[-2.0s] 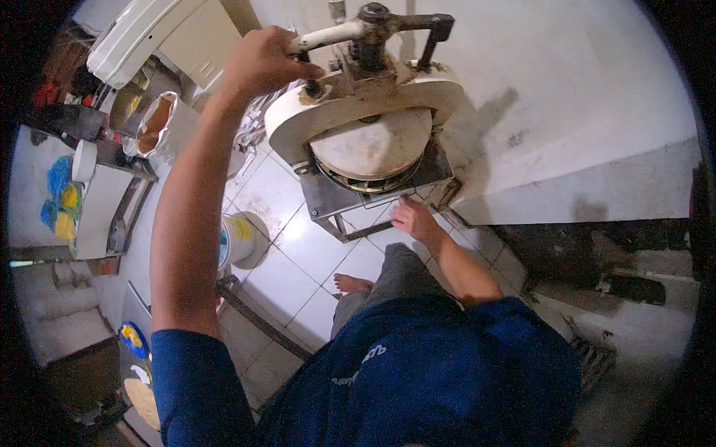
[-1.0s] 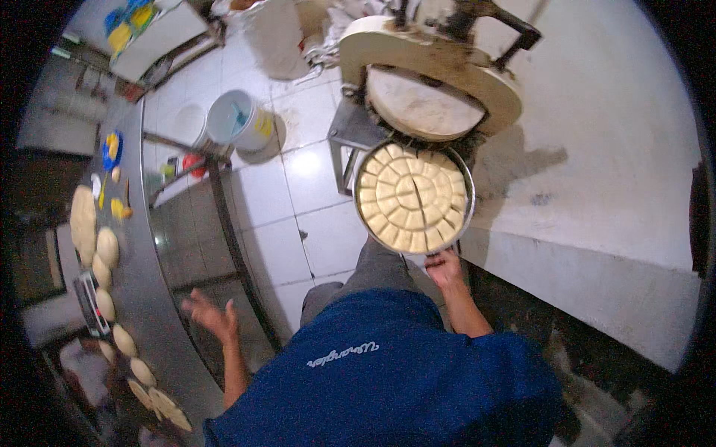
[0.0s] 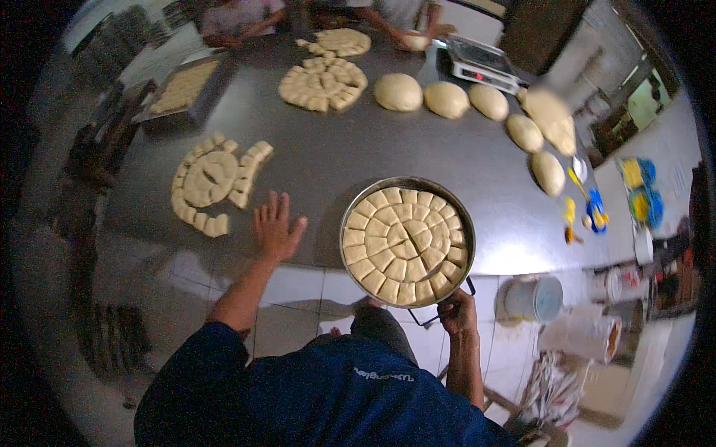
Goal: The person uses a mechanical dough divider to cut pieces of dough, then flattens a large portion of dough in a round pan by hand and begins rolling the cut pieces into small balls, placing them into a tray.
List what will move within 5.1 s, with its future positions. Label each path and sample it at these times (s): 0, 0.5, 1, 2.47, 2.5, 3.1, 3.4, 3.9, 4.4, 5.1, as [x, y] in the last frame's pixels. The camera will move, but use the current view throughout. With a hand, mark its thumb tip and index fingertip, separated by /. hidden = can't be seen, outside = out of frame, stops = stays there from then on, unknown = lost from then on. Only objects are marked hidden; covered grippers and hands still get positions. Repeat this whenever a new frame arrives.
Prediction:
round metal pan with handle: [407, 242] [412, 239] [382, 156] [308, 66] [307, 66] [307, 39] [322, 39] [408, 105] [444, 241] [413, 211]
round batch of cut dough pieces: [405, 246] [407, 242] [371, 149] hidden hidden [313, 72] stops
left hand: [301, 220]/[282, 197] [292, 251]/[296, 244] [211, 131]/[189, 132] [209, 127]/[183, 130] [209, 127]/[183, 130] [207, 129]/[180, 131] [206, 129]/[180, 133] [213, 130]/[186, 131] [275, 128]/[269, 145] [335, 210]/[334, 195]
right hand: [452, 291]/[447, 288] [476, 265]/[465, 271] [453, 70]/[452, 80] [300, 106]/[308, 97] [301, 106]/[308, 98] [317, 40]/[327, 36] [336, 36]/[347, 31] [490, 125]/[489, 129] [492, 304]/[478, 311] [465, 247]/[459, 273]

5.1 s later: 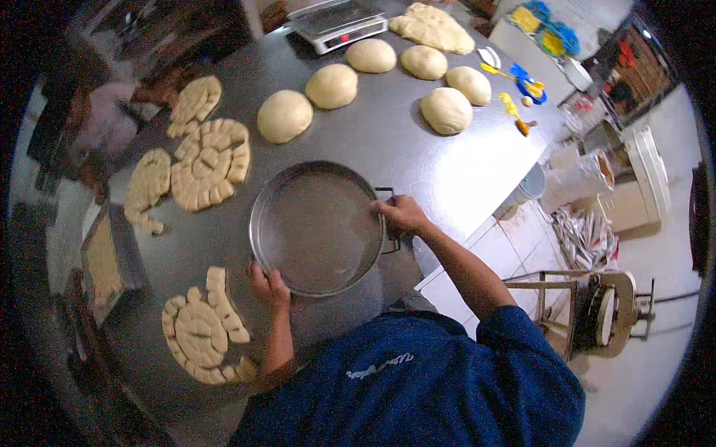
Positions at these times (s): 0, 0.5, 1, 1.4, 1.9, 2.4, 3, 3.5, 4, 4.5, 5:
round metal pan with handle: [317, 229] [297, 229] stops
large portion of dough: [331, 86] [331, 86] [331, 86] [331, 86] [334, 92] [495, 119] [495, 123] [436, 189] [425, 189] [432, 183] [423, 190]
left hand: [273, 269]/[260, 258] [324, 215]/[304, 192] [406, 180]/[375, 161] [414, 173]/[380, 153] [410, 177]/[377, 155] [404, 177]/[370, 159] [433, 156]/[392, 148] [429, 99]/[378, 68] [457, 191]/[429, 154] [467, 188]/[452, 135] [426, 179]/[395, 139]
right hand: [374, 204]/[388, 218] [424, 179]/[423, 187] [395, 133]/[388, 141] [321, 59]/[322, 62] [304, 88]/[311, 93] [497, 114]/[486, 112] [509, 105]/[490, 108] [403, 147]/[403, 114] [404, 225]/[379, 207] [424, 189]/[389, 173] [398, 207]/[373, 181]

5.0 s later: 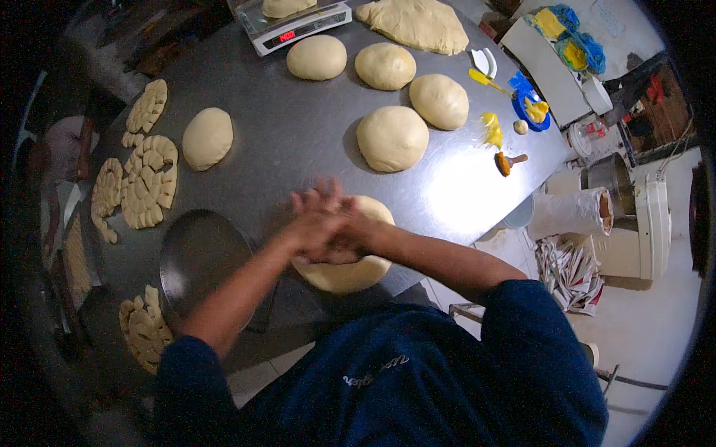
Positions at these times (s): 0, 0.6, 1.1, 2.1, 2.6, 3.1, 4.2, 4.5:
large portion of dough: [345, 244] [351, 233] [351, 241] [335, 185] [343, 225] [350, 217] [349, 229] [349, 229]
left hand: [355, 228]/[327, 176] [258, 168]/[295, 164] [343, 148]/[325, 126] [333, 250]/[318, 213] [384, 218]/[362, 168] [407, 267]/[386, 216] unknown
right hand: [315, 255]/[298, 218] [337, 237]/[342, 201] [362, 196]/[366, 180] [368, 219]/[365, 200] [462, 138]/[479, 122] [378, 150]/[388, 119] [375, 112]/[386, 103] [271, 78]/[274, 65]

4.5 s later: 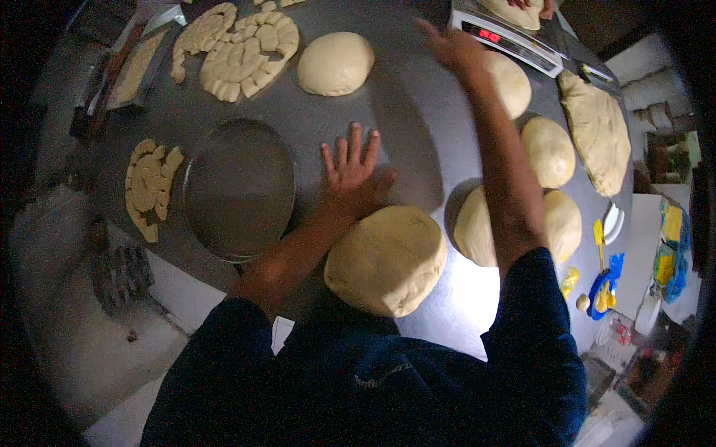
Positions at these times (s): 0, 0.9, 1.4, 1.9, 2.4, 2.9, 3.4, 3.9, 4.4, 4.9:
large portion of dough: [385, 260] [386, 255] [385, 241] [396, 239] [383, 252] [379, 254] [386, 243] [376, 251] [377, 253] [377, 240]
left hand: [393, 173]/[371, 133] [383, 149]/[366, 121] [427, 225]/[428, 170] [427, 250]/[437, 196] [366, 352]/[401, 318] [385, 242]/[383, 197] [385, 231]/[386, 192] [349, 343]/[384, 306] [351, 342]/[382, 306] [348, 334]/[375, 298]
right hand: [429, 54]/[441, 42] [384, 260]/[389, 228] [375, 219]/[390, 176] [419, 228]/[426, 203] [334, 234]/[372, 180] [409, 194]/[431, 172] [460, 252]/[452, 237] [300, 237]/[335, 186] [330, 231]/[355, 187] [368, 214]/[383, 185]

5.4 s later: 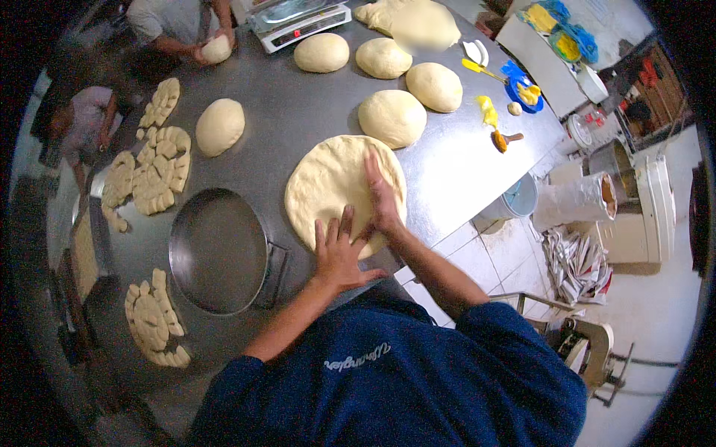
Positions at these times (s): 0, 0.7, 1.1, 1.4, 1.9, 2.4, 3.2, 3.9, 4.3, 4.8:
round metal pan with handle: [219, 251] [219, 251] [228, 242] [235, 240] [234, 243] [244, 252] [247, 256] [255, 254] [251, 259] [240, 247]
large portion of dough: [346, 197] [423, 206] [423, 190] [242, 214] [232, 251] [240, 257] [241, 258] [253, 255] [247, 260] [238, 252]
left hand: [385, 267]/[374, 223] [484, 277]/[483, 244] [213, 294]/[185, 280] [215, 283]/[195, 272] [211, 283]/[189, 269] [286, 299]/[257, 263] [300, 314]/[287, 285] [313, 320]/[307, 271] [279, 305]/[282, 280] [296, 303]/[276, 255]
right hand: [367, 161]/[372, 145] [448, 198]/[427, 197] [448, 190]/[462, 181] [245, 233]/[228, 194] [209, 255]/[185, 243] [225, 262]/[208, 241] [206, 274]/[201, 239] [233, 241]/[237, 210] [220, 267]/[211, 235] [231, 260]/[211, 247]

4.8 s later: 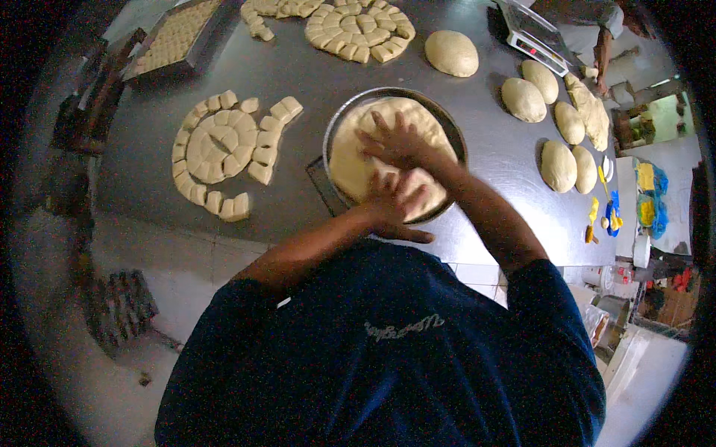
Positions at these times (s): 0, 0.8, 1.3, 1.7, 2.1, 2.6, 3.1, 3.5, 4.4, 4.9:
round metal pan with handle: [395, 155] [403, 164] [401, 172] [397, 173] [413, 170] [415, 177] [415, 173] [421, 177] [427, 169] [434, 176]
large portion of dough: [393, 158] [400, 171] [401, 172] [399, 171] [412, 169] [415, 178] [414, 174] [421, 176] [425, 170] [434, 176]
left hand: [426, 237]/[424, 186] [436, 258]/[428, 200] [413, 157]/[413, 120] [405, 166]/[399, 122] [437, 194]/[413, 150] [431, 205]/[445, 170] [419, 159]/[422, 130] [415, 271]/[431, 233] [425, 250]/[417, 225] [340, 163]/[337, 128]
right hand: [370, 159]/[361, 133] [358, 150]/[351, 130] [409, 138]/[414, 119] [408, 158]/[404, 131] [435, 102]/[422, 99] [452, 123]/[444, 119] [439, 148]/[448, 144] [401, 178]/[409, 160] [444, 116]/[414, 114] [519, 203]/[507, 203]

